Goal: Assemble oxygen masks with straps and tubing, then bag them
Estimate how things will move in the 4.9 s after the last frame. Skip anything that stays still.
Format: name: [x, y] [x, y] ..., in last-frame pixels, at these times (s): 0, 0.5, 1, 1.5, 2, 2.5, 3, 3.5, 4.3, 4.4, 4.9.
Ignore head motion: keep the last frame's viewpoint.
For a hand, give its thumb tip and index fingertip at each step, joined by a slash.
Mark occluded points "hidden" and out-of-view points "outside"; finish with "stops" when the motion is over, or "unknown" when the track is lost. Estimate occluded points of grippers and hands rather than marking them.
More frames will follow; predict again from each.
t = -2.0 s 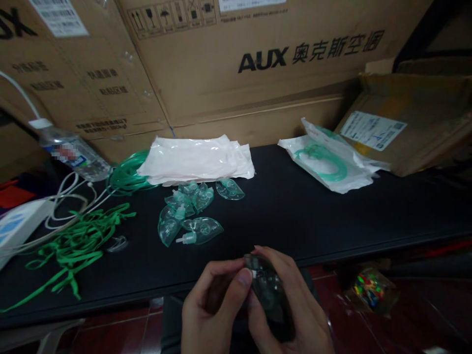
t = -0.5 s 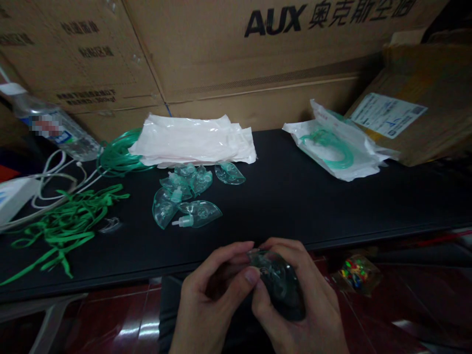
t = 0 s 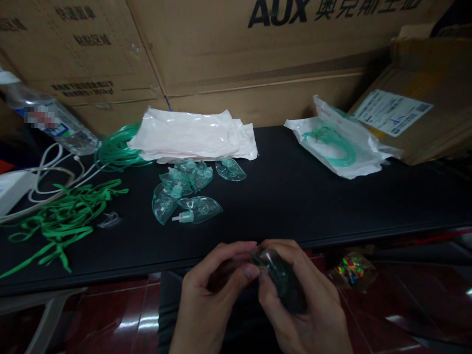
clear green oxygen mask: [279, 277] [280, 273] [278, 269] [278, 274] [279, 278] [279, 288] [274, 297] [263, 294] [257, 290] [259, 291] [262, 296]
left hand: [260, 263]/[253, 249] [254, 256]/[259, 262] [255, 253]/[258, 258] [257, 255]/[254, 264] [257, 263]/[249, 256] [256, 280]/[270, 266] [249, 286]/[257, 286] [243, 289]/[253, 286] [247, 295]/[247, 282] [250, 301]/[248, 292] [252, 300]/[243, 296]
right hand: [267, 271]/[259, 263] [268, 268]/[262, 228] [270, 264]/[270, 247] [266, 268]/[257, 262] [265, 273]/[255, 262] [279, 295]/[267, 268] [266, 295]/[248, 290] [252, 302]/[237, 284] [251, 301]/[248, 287] [252, 301]/[249, 285] [257, 307]/[257, 293]

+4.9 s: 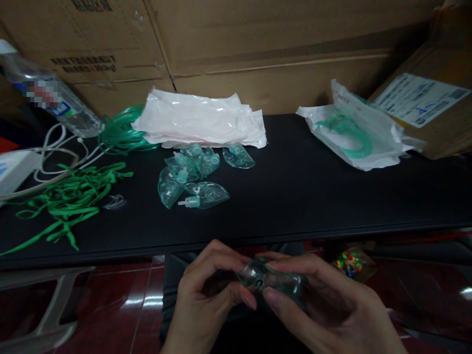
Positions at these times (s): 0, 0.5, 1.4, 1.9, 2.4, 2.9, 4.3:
clear green oxygen mask: [271, 281] [276, 287] [285, 301] [292, 305] [293, 307] [293, 312] [285, 311]
left hand: [262, 285]/[252, 281] [259, 288]/[250, 288] [269, 305]/[257, 301] [269, 296]/[266, 310] [271, 290]/[268, 316] [277, 304]/[275, 326] [274, 318]/[273, 283]
right hand: [266, 292]/[267, 278] [269, 290]/[265, 279] [275, 278]/[267, 287] [277, 283]/[270, 290] unknown

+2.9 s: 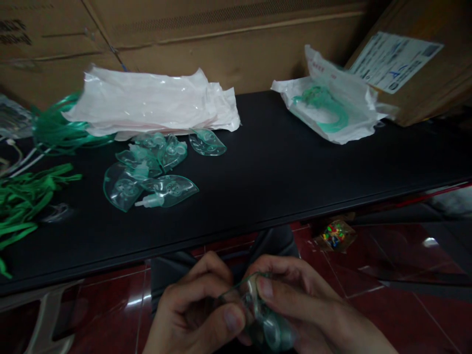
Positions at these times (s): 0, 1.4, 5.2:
clear green oxygen mask: [262, 313] [246, 322] hidden
left hand: [241, 309]/[244, 330] [240, 325]/[237, 286] unknown
right hand: [256, 282]/[254, 279] [237, 315]/[215, 299] unknown

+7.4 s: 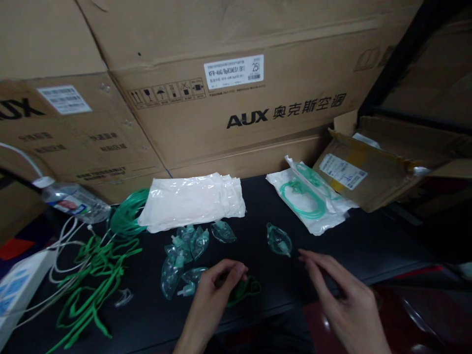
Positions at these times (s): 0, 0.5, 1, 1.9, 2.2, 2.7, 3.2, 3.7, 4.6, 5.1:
clear green oxygen mask: [279, 240] [271, 234] [296, 245] [292, 255] [288, 271] [279, 281] [284, 307] [287, 313] [288, 323] [288, 326]
green elastic strap: [245, 289] [241, 279] [233, 261] [247, 271] [251, 282] [244, 272] [240, 272] [235, 276] [237, 281] [238, 284]
left hand: [243, 262]/[247, 273] [229, 260]/[234, 258] [255, 278]/[262, 269] [245, 243]/[241, 258] [254, 256]/[251, 268] [254, 283]/[255, 279] [252, 292]/[255, 295] [261, 306]/[265, 311] [256, 310]/[259, 319] [262, 315]/[263, 310]
right hand: [303, 261]/[296, 253] [276, 236]/[272, 230] [298, 243]/[292, 246] [290, 251]/[279, 240] [278, 269]/[275, 259] [272, 278]/[275, 256] [281, 285]/[275, 289] [285, 296]/[280, 300] [276, 316]/[274, 314] [277, 328]/[274, 330]

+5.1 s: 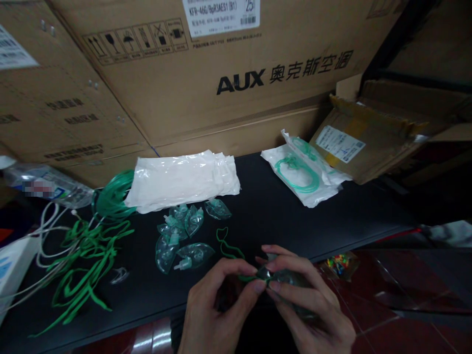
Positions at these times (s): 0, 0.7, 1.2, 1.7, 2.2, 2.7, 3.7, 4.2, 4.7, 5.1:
clear green oxygen mask: [284, 288] [264, 282] [258, 277] [252, 285] [252, 289] [270, 276] [280, 278] [280, 280] [284, 266] [284, 257]
green elastic strap: [233, 256] [233, 255] [237, 263] [243, 279] [246, 281] [220, 246] [221, 250] [220, 248] [248, 259] [265, 264]
left hand: [257, 281]/[258, 276] [245, 278]/[252, 289] [258, 293]/[259, 271] [242, 296]/[248, 283] [243, 300]/[247, 286] [267, 271]/[263, 262] [270, 287]/[274, 277] [273, 286]/[274, 285] [280, 332]/[295, 324] [260, 289]/[278, 277]
right hand: [273, 291]/[271, 293] [262, 282]/[257, 285] [267, 277]/[255, 282] [284, 275]/[269, 278] [295, 274]/[283, 276] [266, 287]/[265, 250] [283, 274]/[275, 252] [278, 275]/[267, 257] [288, 260]/[281, 240] [288, 252]/[281, 244]

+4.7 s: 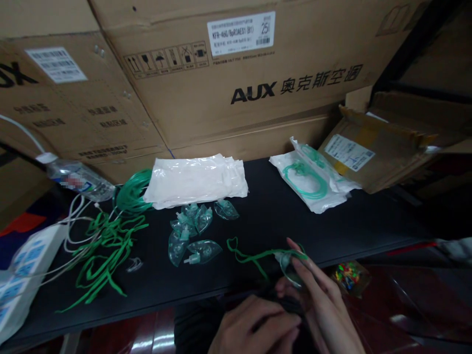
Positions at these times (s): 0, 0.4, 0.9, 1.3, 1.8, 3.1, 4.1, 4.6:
clear green oxygen mask: [290, 266] [290, 258] [290, 250] [280, 252] [274, 248] [269, 261] [257, 295] [255, 294]
green elastic strap: [254, 258] [270, 264] [254, 262] [256, 273] [264, 283] [221, 296] [242, 275] [239, 275]
left hand: [284, 328]/[299, 320] [265, 288]/[283, 277] [237, 262]/[250, 259] [207, 272]/[215, 272] [280, 321]/[271, 290] [173, 289]/[168, 282] [232, 307]/[240, 311] [225, 310]/[236, 314]
right hand: [293, 260]/[287, 242] [294, 253]/[287, 246] [295, 247]/[286, 243] [284, 247]/[277, 246] [278, 244]/[272, 240] [273, 266]/[268, 242] [248, 318]/[248, 272] [242, 314]/[235, 274]

